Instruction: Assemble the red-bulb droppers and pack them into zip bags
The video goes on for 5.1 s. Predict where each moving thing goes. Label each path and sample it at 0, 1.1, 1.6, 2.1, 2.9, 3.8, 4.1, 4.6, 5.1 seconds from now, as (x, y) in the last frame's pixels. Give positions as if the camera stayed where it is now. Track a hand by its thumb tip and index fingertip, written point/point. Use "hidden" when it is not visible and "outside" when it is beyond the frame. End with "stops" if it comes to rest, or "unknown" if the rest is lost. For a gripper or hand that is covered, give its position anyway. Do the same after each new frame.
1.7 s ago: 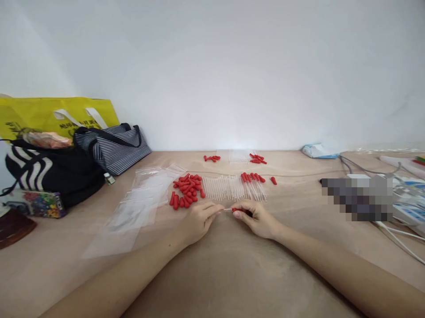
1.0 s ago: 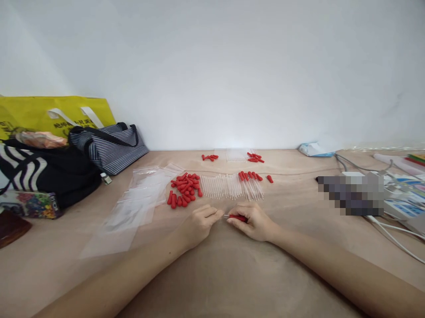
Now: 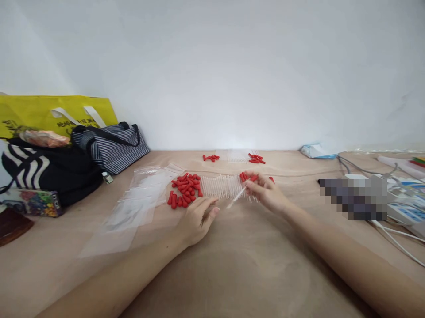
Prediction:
red rubber bulb: (252, 180) (263, 177) stops
clear glass dropper tube: (237, 197) (267, 191) stops
red rubber bulb: hidden hidden hidden (263, 170) (232, 207) (237, 213) (235, 215) (238, 209) (251, 173)
clear glass dropper tube: hidden hidden hidden (210, 186) (221, 207) (223, 214) (223, 214) (223, 209) (235, 192)
left hand: (216, 210)/(220, 202) (202, 189)/(202, 189) (218, 182)/(211, 183) (216, 177)/(211, 180) (217, 210)/(221, 210) (221, 216)/(228, 215) (221, 217)/(227, 216) (220, 213)/(224, 209) (220, 217)/(225, 206)
right hand: (247, 183)/(246, 176) (262, 180)/(262, 181) (262, 180)/(264, 185) (263, 174)/(263, 177) (230, 212)/(225, 211) (230, 218)/(227, 219) (229, 219)/(225, 220) (231, 214)/(230, 214) (245, 182)/(245, 183)

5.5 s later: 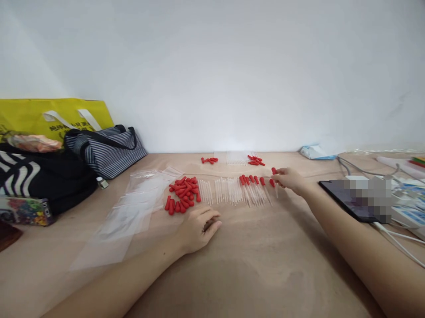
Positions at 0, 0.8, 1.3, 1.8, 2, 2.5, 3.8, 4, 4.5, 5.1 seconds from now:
red rubber bulb: (274, 171) (267, 181) stops
clear glass dropper tube: (276, 186) (272, 195) stops
red rubber bulb: (272, 183) (272, 182) (274, 179) (254, 196) (245, 211) (245, 214) (240, 221) (238, 222) (241, 217) (241, 206)
clear glass dropper tube: hidden hidden (206, 189) (224, 208) (225, 211) (226, 212) (225, 219) (225, 220) (226, 217) (227, 213)
left hand: (219, 223)/(221, 221) (211, 189)/(209, 189) (217, 186)/(210, 184) (221, 211)/(222, 213) (220, 214)/(225, 215) (221, 214)/(226, 215) (221, 221)/(229, 222) (221, 221)/(227, 223) (222, 219)/(226, 220) (225, 216)/(229, 216)
right hand: (270, 178)/(271, 178) (271, 183)/(274, 181) (271, 182)/(270, 180) (249, 193)/(249, 186) (237, 216)/(242, 212) (239, 217)/(236, 217) (233, 226)/(229, 224) (231, 226)/(228, 225) (234, 222)/(231, 221) (233, 221)/(231, 212)

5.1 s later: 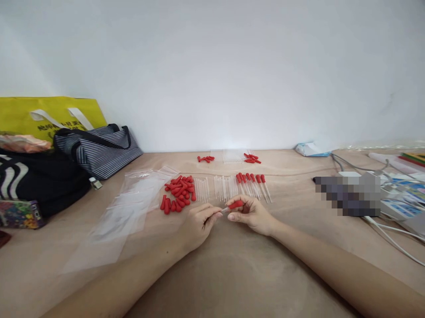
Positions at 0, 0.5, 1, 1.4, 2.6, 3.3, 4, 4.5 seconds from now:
red rubber bulb: (236, 204) (263, 174) (262, 177) (260, 178) hidden (263, 178) stops
clear glass dropper tube: (222, 211) (267, 190) (266, 191) (266, 192) hidden (271, 191) stops
red rubber bulb: hidden hidden hidden hidden (184, 192) (217, 222) (215, 210) (215, 218)
clear glass dropper tube: hidden hidden hidden hidden hidden (236, 201) (228, 212) (229, 218)
left hand: (220, 215)/(224, 214) (220, 218)/(223, 219) (219, 219)/(223, 219) (219, 220)/(224, 218) (194, 194)/(189, 199) (226, 222)/(229, 221) (220, 212)/(220, 213) (220, 219)/(220, 222)
right hand: (228, 220)/(227, 210) (259, 176)/(264, 169) (258, 179)/(260, 174) (261, 183)/(257, 178) unknown

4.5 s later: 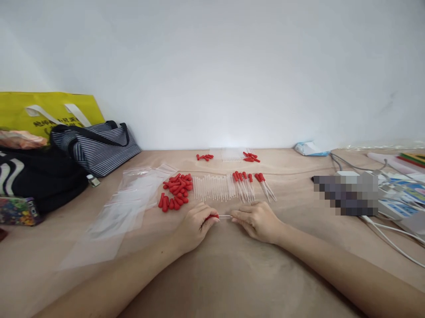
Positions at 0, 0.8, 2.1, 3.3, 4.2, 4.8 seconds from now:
red rubber bulb: (213, 216) (213, 222) (255, 178) hidden hidden hidden
clear glass dropper tube: hidden hidden hidden (254, 177) (230, 208) (228, 213)
left hand: (218, 217)/(218, 221) (220, 223)/(220, 227) (212, 211)/(212, 208) (210, 211)/(213, 213) (217, 208)/(221, 210) (220, 213)/(223, 218)
right hand: (235, 220)/(231, 219) (232, 224)/(233, 229) (258, 184)/(255, 182) (253, 183)/(254, 186) (238, 212)/(231, 213) (235, 217)/(227, 219)

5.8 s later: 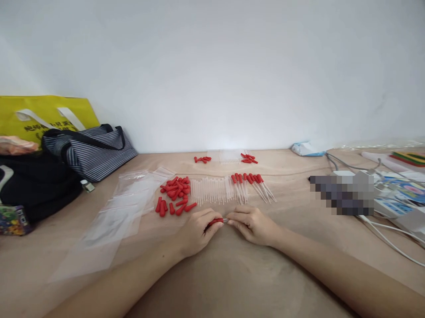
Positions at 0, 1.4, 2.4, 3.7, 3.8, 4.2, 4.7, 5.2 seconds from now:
red rubber bulb: (216, 221) (253, 179) hidden hidden hidden hidden hidden hidden
red rubber bulb: hidden hidden (183, 203) (212, 214) (213, 217) (214, 225) (215, 215) (258, 177)
clear glass dropper tube: hidden hidden (244, 200) (226, 216) (226, 217) (226, 224) (228, 215) (264, 189)
left hand: (222, 223)/(224, 226) (215, 220)/(220, 216) (190, 207)/(184, 209) (216, 215)/(219, 220) (217, 218)/(219, 223) (221, 226)/(221, 232) (215, 218)/(220, 210) (213, 218)/(217, 216)
right hand: (232, 224)/(224, 223) (251, 186)/(252, 188) (245, 200)/(245, 204) (232, 220)/(226, 220) (232, 222)/(227, 222) (230, 227)/(227, 229) (233, 216)/(231, 217) (261, 184)/(260, 183)

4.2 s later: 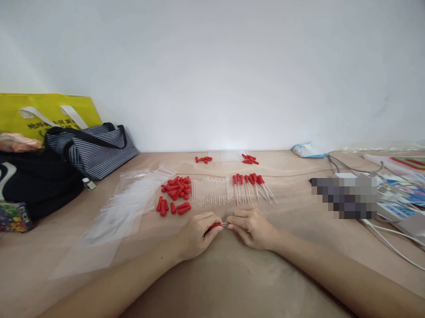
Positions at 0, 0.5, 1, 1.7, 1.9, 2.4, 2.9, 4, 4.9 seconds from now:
red rubber bulb: (215, 225) (215, 215) (259, 178) hidden hidden hidden hidden hidden hidden
clear glass dropper tube: (227, 224) (229, 215) (265, 190) hidden hidden hidden hidden hidden hidden
red rubber bulb: (184, 209) (184, 209) (184, 209) (184, 209) (184, 209) (184, 209) hidden (193, 208) (214, 221)
clear glass dropper tube: hidden hidden hidden hidden hidden hidden hidden (233, 205) (227, 220)
left hand: (222, 227)/(222, 232) (216, 218)/(221, 210) (213, 218)/(217, 216) (213, 219)/(217, 216) unknown
right hand: (231, 227)/(227, 230) (234, 216)/(231, 218) (262, 185)/(261, 184) (237, 183)/(242, 182) (242, 184)/(247, 185) (256, 189)/(256, 192) (251, 187)/(253, 190) (241, 211)/(234, 211) (235, 224)/(230, 226)

